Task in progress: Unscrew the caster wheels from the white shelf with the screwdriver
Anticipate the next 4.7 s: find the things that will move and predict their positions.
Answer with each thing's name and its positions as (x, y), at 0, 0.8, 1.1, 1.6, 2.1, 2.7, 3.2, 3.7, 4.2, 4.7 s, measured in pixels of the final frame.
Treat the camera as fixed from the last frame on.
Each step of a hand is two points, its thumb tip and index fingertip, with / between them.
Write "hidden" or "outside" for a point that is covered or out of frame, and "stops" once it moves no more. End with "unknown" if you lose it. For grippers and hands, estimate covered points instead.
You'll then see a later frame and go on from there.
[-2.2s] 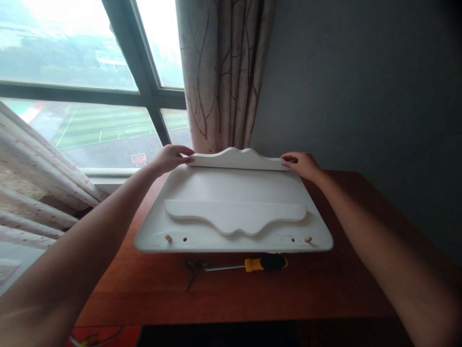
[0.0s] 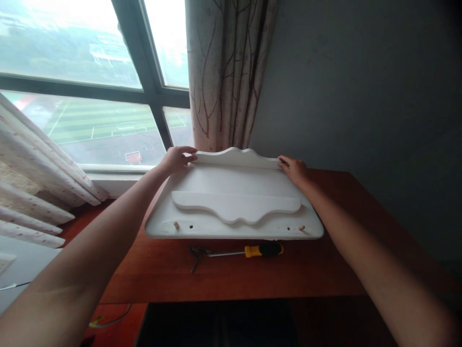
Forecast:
white wavy rail: (238, 206) (238, 208) (239, 208) (239, 202) (239, 192) (241, 197) (240, 208) (241, 211) (240, 220) (242, 223)
left hand: (198, 159)/(196, 154) (186, 204)/(186, 191) (186, 209)/(188, 196) (184, 199)/(188, 192) (186, 193)/(187, 187) (184, 200)/(183, 191) (181, 206)/(183, 203) (180, 210)/(182, 205) (173, 222)/(172, 212) (171, 228)/(172, 213)
right hand: (279, 164)/(276, 161) (292, 205)/(287, 197) (291, 215)/(287, 202) (290, 206)/(285, 196) (291, 199)/(285, 192) (306, 203)/(302, 194) (305, 210)/(299, 208) (303, 212)/(299, 208) (309, 225)/(306, 217) (310, 229)/(305, 220)

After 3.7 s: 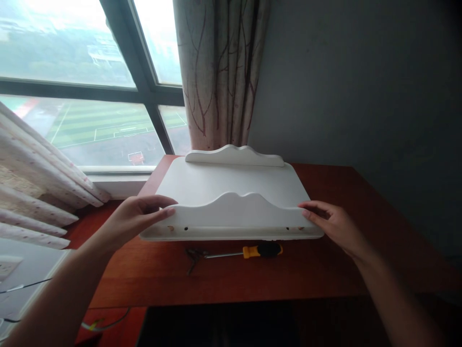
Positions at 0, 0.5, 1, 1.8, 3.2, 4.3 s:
white wavy rail: (238, 211) (237, 220) stops
left hand: (173, 212)/(176, 207) (166, 225)/(165, 214) (164, 231)/(166, 215) stops
right hand: (301, 211)/(298, 207) (309, 224)/(306, 215) (310, 228)/(305, 219) stops

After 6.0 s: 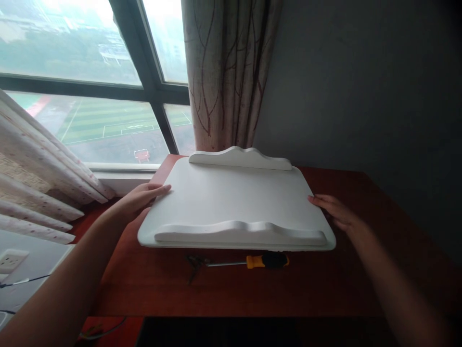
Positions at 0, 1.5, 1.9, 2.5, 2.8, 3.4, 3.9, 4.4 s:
left hand: (173, 190)/(172, 196) (163, 188)/(167, 175) (160, 182)/(163, 168) (137, 240)/(133, 227) (181, 267)/(183, 257) (193, 273)/(197, 262) (194, 270)/(197, 258) (199, 266)/(201, 258)
right hand: (307, 197)/(304, 201) (317, 199)/(305, 189) (314, 196)/(306, 180) (356, 243)/(347, 226) (280, 276)/(273, 262) (276, 270)/(272, 254) (281, 269)/(276, 255) (285, 270)/(280, 256)

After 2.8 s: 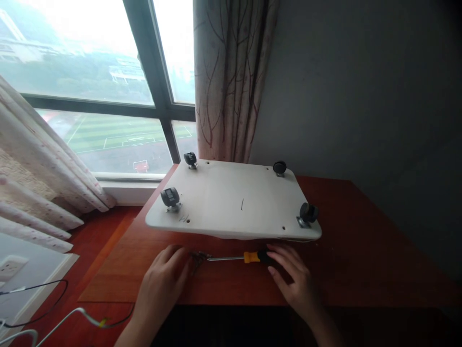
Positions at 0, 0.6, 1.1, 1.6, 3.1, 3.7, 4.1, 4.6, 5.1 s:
yellow and black screwdriver: (250, 256) (251, 257) (255, 258) (258, 257) (264, 256) (282, 257) (332, 231) (346, 199) (339, 203)
left hand: (187, 259)/(188, 251) (197, 265)/(200, 257) (198, 262)/(200, 253) (202, 259)/(204, 253) (216, 250)/(218, 246) (226, 253)/(228, 251) (267, 239)/(265, 239) (293, 223)/(292, 221) (287, 227)/(287, 226)
right hand: (273, 267)/(266, 254) (271, 264)/(267, 249) (275, 262)/(270, 250) (278, 263)/(274, 251) (286, 263)/(282, 251) (307, 263)/(303, 250) (357, 231)/(351, 210) (372, 182)/(354, 172) (354, 188)/(339, 179)

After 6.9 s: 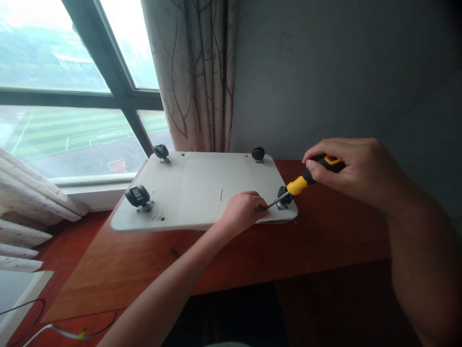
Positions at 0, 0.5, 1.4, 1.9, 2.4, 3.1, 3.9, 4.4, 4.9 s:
yellow and black screwdriver: (299, 185) (292, 186) (284, 188) stops
left hand: (266, 213)/(266, 211) (265, 213)/(266, 212) (227, 251)/(233, 244) (228, 251)/(235, 240) (227, 248)/(230, 222) stops
right hand: (310, 165)/(305, 169) (307, 175)/(292, 165) (292, 175)/(282, 166) (291, 171)/(285, 158) (290, 170)/(285, 156) (291, 169)/(282, 161) (285, 173)/(278, 156) (285, 171)/(281, 154) (286, 169)/(284, 147)

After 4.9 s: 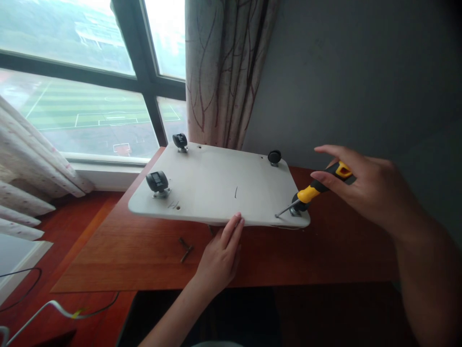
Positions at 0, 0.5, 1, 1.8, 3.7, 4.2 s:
yellow and black screwdriver: (308, 194) (307, 194) (307, 196) (305, 193) (309, 189) (328, 137)
dark metal screw: hidden hidden hidden hidden (212, 252) (259, 169)
left hand: (236, 246)/(244, 221) (235, 246)/(243, 220) (235, 247)/(243, 221) (193, 253)/(194, 241) (210, 251)/(214, 254) (260, 173)/(263, 174)
right hand: (316, 175)/(315, 152) (314, 173)/(317, 155) (314, 178)/(312, 154) (311, 177)/(312, 156) (323, 168)/(320, 152) (357, 113)/(360, 95)

